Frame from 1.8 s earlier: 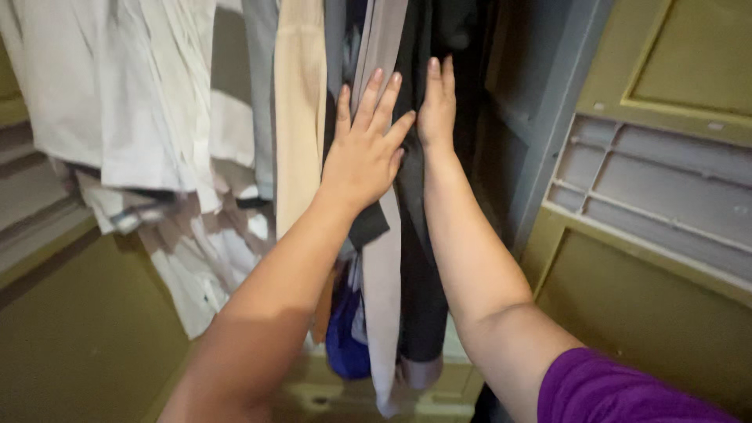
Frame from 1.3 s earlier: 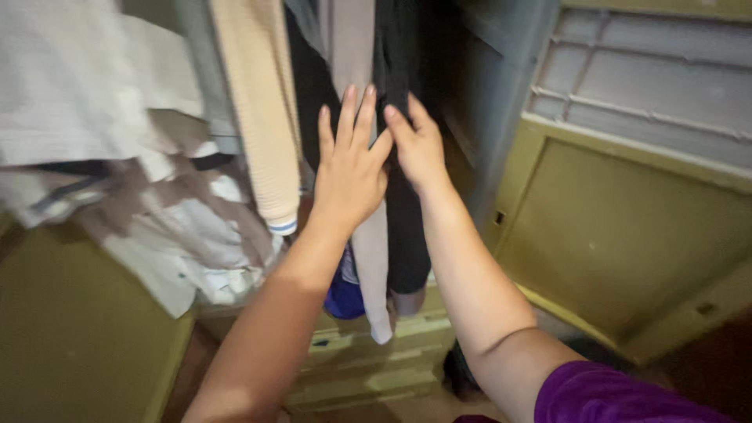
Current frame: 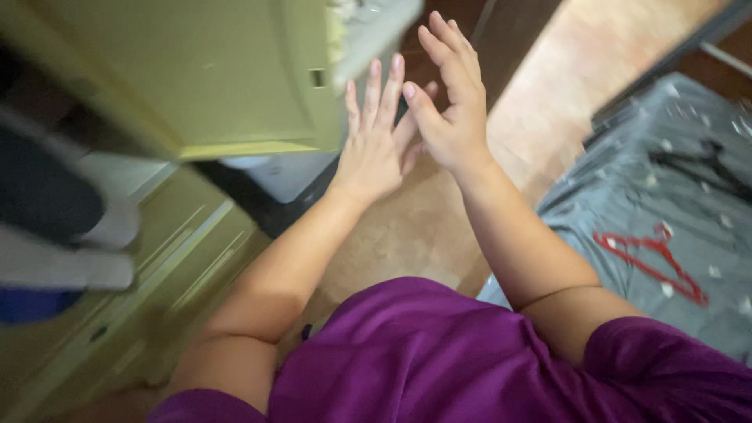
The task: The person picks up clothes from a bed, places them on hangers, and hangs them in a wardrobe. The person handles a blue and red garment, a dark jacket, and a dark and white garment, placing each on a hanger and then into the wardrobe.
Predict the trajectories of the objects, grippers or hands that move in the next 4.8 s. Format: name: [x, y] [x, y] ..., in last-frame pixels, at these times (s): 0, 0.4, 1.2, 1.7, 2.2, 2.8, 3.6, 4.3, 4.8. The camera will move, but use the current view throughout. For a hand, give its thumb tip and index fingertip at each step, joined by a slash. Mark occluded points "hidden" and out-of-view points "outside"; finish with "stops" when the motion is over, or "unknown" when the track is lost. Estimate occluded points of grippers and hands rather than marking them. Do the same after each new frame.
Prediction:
left hand: [420, 147]/[429, 89] [498, 163]/[519, 107] [578, 207]/[627, 160] [689, 229]/outside [743, 245]/outside outside outside outside [749, 349]/outside
right hand: [411, 90]/[424, 34] [504, 110]/[534, 78] [634, 189]/[683, 187] outside outside outside outside outside outside

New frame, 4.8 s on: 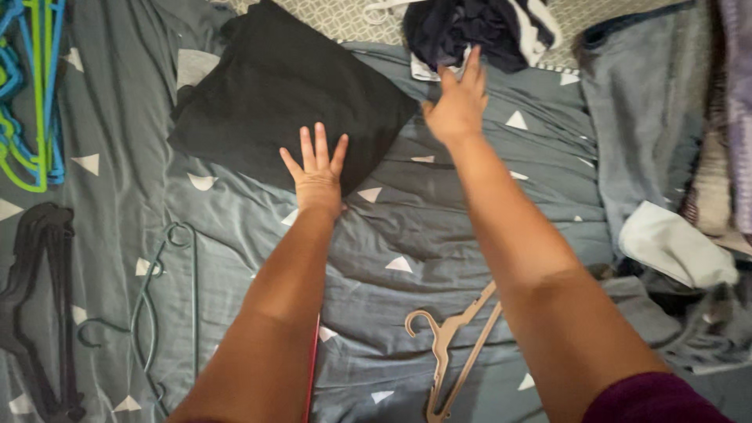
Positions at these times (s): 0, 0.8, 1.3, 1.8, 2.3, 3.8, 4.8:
navy shorts with white trim: [476, 32] [451, 86] [470, 131] [483, 340] outside outside outside
left hand: [345, 205]/[344, 133] [344, 211]/[344, 136] [395, 295]/[382, 242] [434, 403]/[423, 356] outside [393, 410]/[385, 375] outside/[392, 410]
right hand: [424, 109]/[440, 71] [393, 248]/[401, 229] [398, 285]/[402, 266] outside outside outside outside

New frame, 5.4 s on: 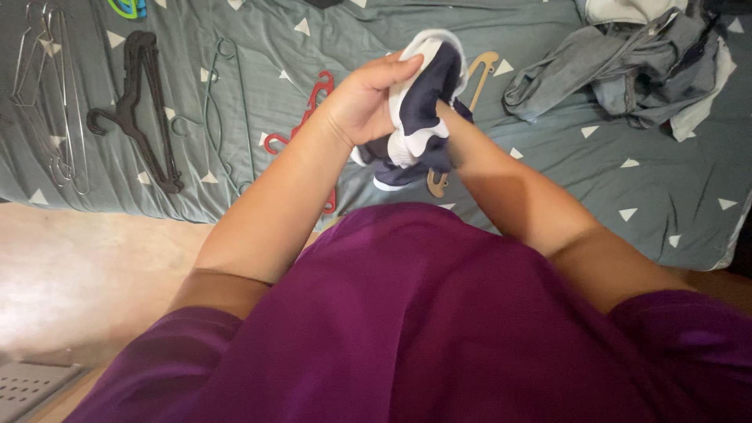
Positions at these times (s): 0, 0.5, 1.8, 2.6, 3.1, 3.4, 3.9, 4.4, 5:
navy shorts with white trim: [419, 112] [367, 107] [386, 89] [352, 98] [357, 109] [354, 106] [353, 106] [352, 108] [370, 114]
left hand: [412, 59]/[436, 63] [329, 50]/[342, 50] [364, 32]/[382, 28] [272, 71]/[265, 56] [309, 95]/[301, 79] [359, 110]/[357, 99] [388, 117]/[392, 105] [396, 110]/[394, 109] [409, 121]/[412, 118]
right hand: [392, 125]/[386, 122] [403, 96]/[396, 92] [407, 101]/[399, 84] [382, 156]/[375, 142] [431, 106]/[448, 93] [419, 112]/[437, 106] [422, 124]/[434, 121] [442, 120]/[425, 116] [455, 86]/[425, 81]

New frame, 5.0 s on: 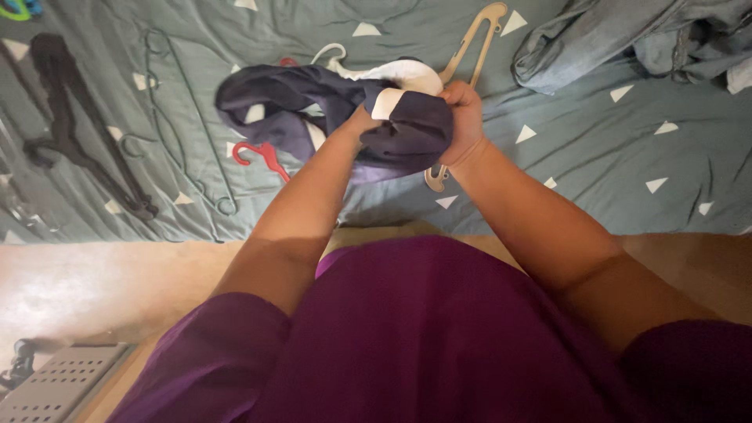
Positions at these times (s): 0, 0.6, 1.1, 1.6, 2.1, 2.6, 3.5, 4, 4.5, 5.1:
navy shorts with white trim: [347, 118] [351, 120] [312, 130] [273, 151] [154, 215] [163, 174] [135, 175] [206, 98] [279, 19] [336, 62]
left hand: [397, 107]/[400, 100] [254, 124]/[249, 122] [249, 172]/[224, 165] [208, 220]/[206, 200] outside/[9, 299] outside outside unknown
right hand: [448, 92]/[407, 88] [446, 118]/[436, 122] [361, 193]/[359, 179] [266, 241]/[247, 224] [265, 209]/[262, 190] [216, 228]/[219, 209] [239, 227]/[253, 203] unknown

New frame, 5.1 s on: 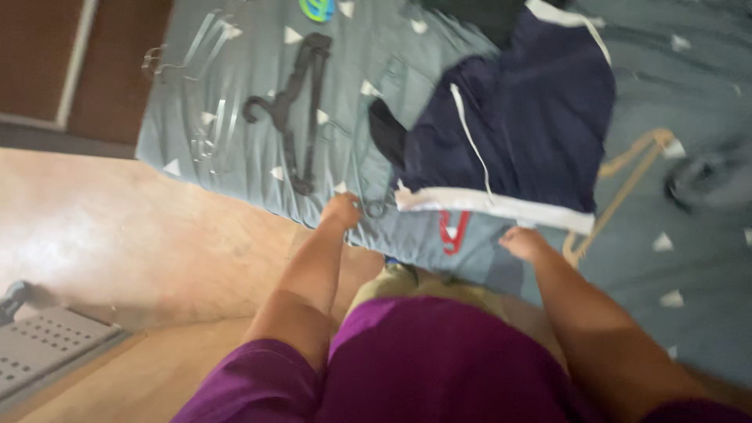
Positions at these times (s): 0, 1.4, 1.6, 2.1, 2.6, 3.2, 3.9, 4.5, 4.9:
silver wire hanger: [211, 88] [211, 88] [211, 88] [211, 88] [211, 88] [211, 88] [213, 78] [218, 72] [207, 62]
left hand: [355, 211]/[357, 199] [378, 197]/[370, 191] [387, 194]/[378, 190] [355, 185]/[346, 181] [290, 179]/[283, 177] [223, 158]/[216, 155] [213, 137]/[205, 128] [221, 131]/[215, 129] [205, 128]/[199, 115]
right hand: [494, 240]/[502, 238] [421, 211]/[423, 197] [423, 215]/[423, 198] [425, 209]/[424, 199] [389, 158]/[391, 153] [295, 155]/[300, 151] [293, 154]/[298, 151] [296, 148]/[300, 146] [302, 145]/[308, 142]

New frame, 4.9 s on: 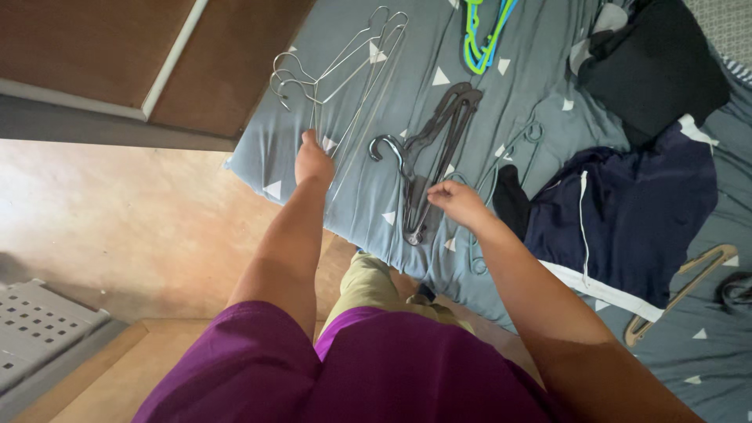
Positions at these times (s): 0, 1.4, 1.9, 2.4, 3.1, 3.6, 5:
navy shorts with white trim: [623, 217] [623, 217] [623, 217] [623, 217] [595, 233] [582, 227] [670, 236]
silver wire hanger: [350, 88] [445, 119] [533, 183] [581, 277] [660, 364] [664, 358] [694, 323]
left hand: [319, 153]/[314, 136] [398, 130]/[407, 123] [491, 175]/[500, 174] [567, 262]/[575, 262] [537, 272]/[539, 273] [518, 262]/[519, 254] [701, 317]/[708, 315]
right hand: [430, 199]/[431, 194] [490, 168]/[510, 144] [557, 212]/[590, 184] [601, 287]/[597, 278] [659, 351]/[657, 346] [653, 345]/[652, 340] [694, 313]/[688, 309]

